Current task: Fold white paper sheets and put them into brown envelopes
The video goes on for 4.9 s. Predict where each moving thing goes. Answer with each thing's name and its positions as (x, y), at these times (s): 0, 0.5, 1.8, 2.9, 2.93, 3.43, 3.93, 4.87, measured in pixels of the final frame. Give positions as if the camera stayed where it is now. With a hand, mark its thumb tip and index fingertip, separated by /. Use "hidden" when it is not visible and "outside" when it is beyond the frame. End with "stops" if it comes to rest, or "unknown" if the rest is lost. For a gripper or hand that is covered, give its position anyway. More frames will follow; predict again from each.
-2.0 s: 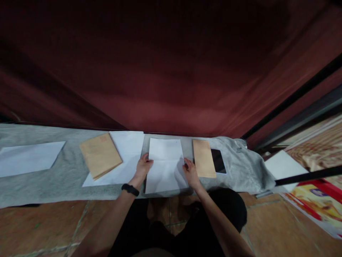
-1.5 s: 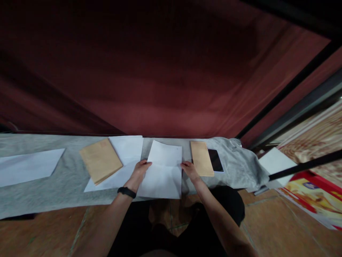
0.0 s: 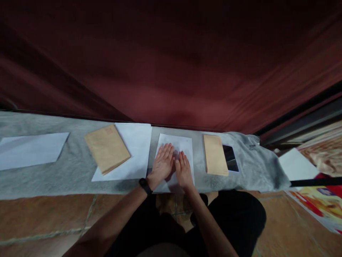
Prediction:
left hand: (171, 159)/(172, 148) (170, 180)/(170, 167) (169, 181)/(168, 166) (174, 159)/(171, 149) (174, 159)/(171, 149) (173, 159)/(171, 149) (181, 151)/(184, 146) (169, 141)/(163, 133)
right hand: (178, 163)/(180, 153) (183, 177)/(186, 166) (185, 171)/(189, 161) (181, 161)/(183, 153) (179, 160)/(181, 151) (181, 146)/(183, 139) (184, 146)/(185, 139) (182, 145)/(186, 138)

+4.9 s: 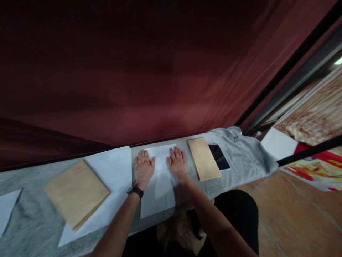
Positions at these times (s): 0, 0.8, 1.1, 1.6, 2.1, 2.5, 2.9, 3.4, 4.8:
white paper sheet: (161, 177) (164, 173) (165, 176) (165, 179) (169, 184) (166, 168) (170, 157) (171, 190) (168, 175)
left hand: (153, 159)/(145, 151) (161, 195)/(153, 182) unknown
right hand: (169, 158)/(171, 150) (177, 195)/(180, 181) (180, 195)/(184, 181) (183, 195)/(184, 181) (187, 179)/(182, 174) (195, 165)/(194, 167) (206, 159)/(201, 160) (194, 190)/(188, 186) (178, 185)/(178, 172)

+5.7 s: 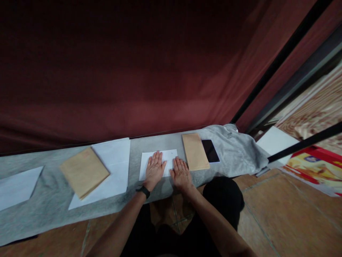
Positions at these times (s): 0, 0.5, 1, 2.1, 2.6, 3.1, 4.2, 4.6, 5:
white paper sheet: (159, 164) (160, 165) (159, 165) (160, 164) (160, 164) (161, 164) (164, 150) (161, 163) (162, 165)
left hand: (164, 163)/(161, 154) (155, 165)/(148, 156) (154, 165)/(148, 156) (148, 165)/(142, 158) unknown
right hand: (172, 171)/(174, 160) (167, 170)/(169, 160) (162, 162)/(166, 153) (164, 178)/(167, 165) (164, 178)/(168, 166) (161, 180)/(165, 165) (176, 161)/(179, 163) (174, 170)/(172, 171) (169, 173)/(164, 172)

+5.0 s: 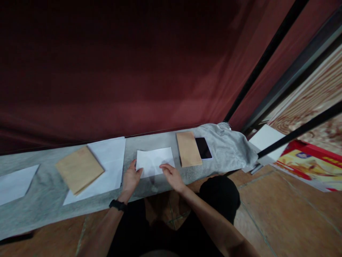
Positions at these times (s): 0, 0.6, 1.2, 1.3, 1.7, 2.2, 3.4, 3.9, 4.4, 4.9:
left hand: (142, 169)/(138, 161) (160, 164)/(162, 156) (159, 168)/(160, 159) (158, 173)/(160, 163) (158, 176)/(160, 166) (159, 176)/(160, 164) (148, 159)/(142, 152) (161, 162)/(160, 154) (157, 160)/(156, 152) (159, 175)/(160, 164)
right hand: (161, 169)/(157, 168) (159, 175)/(160, 165) (163, 169)/(162, 160) (163, 167)/(162, 159) (154, 162)/(154, 155) (162, 158)/(167, 149) (160, 169)/(164, 158) stops

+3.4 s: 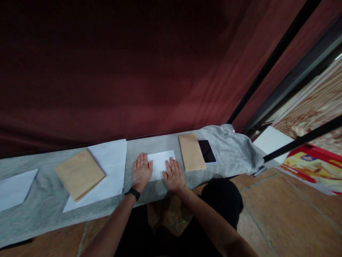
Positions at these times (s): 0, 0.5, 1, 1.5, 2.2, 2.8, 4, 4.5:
left hand: (150, 163)/(145, 155) (163, 166)/(162, 157) (159, 163)/(159, 155) (162, 179)/(163, 168) (162, 192)/(163, 179) (149, 188)/(144, 175) (172, 161)/(175, 153) (158, 162)/(157, 153)
right hand: (163, 173)/(167, 161) (164, 173)/(167, 162) (163, 173)/(167, 161) (165, 172)/(166, 162) (159, 181)/(162, 168) (167, 179)/(173, 166) (165, 180)/(170, 168) (166, 180)/(170, 168)

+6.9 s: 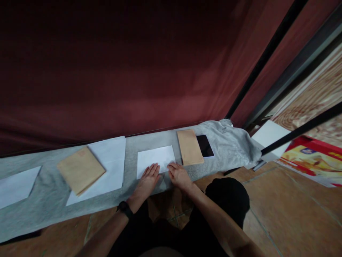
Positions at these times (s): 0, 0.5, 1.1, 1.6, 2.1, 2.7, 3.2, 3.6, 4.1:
white paper sheet: (157, 161) (156, 161) (150, 149) (156, 164) (155, 166) (155, 168) (155, 164) (155, 164) (155, 167)
left hand: (158, 176)/(160, 168) (155, 174)/(161, 166) (144, 153)/(145, 152) (149, 166)/(147, 162) (149, 168)/(148, 167) (145, 183)/(148, 178) (145, 177)/(147, 174) (138, 180)/(149, 173) (158, 170)/(163, 162)
right hand: (170, 172)/(166, 169) (170, 172)/(166, 167) (173, 161)/(177, 150) (170, 166)/(169, 158) (171, 175)/(162, 166) (170, 176)/(162, 174) (168, 171)/(165, 169) (173, 171)/(162, 169) (173, 180)/(162, 170)

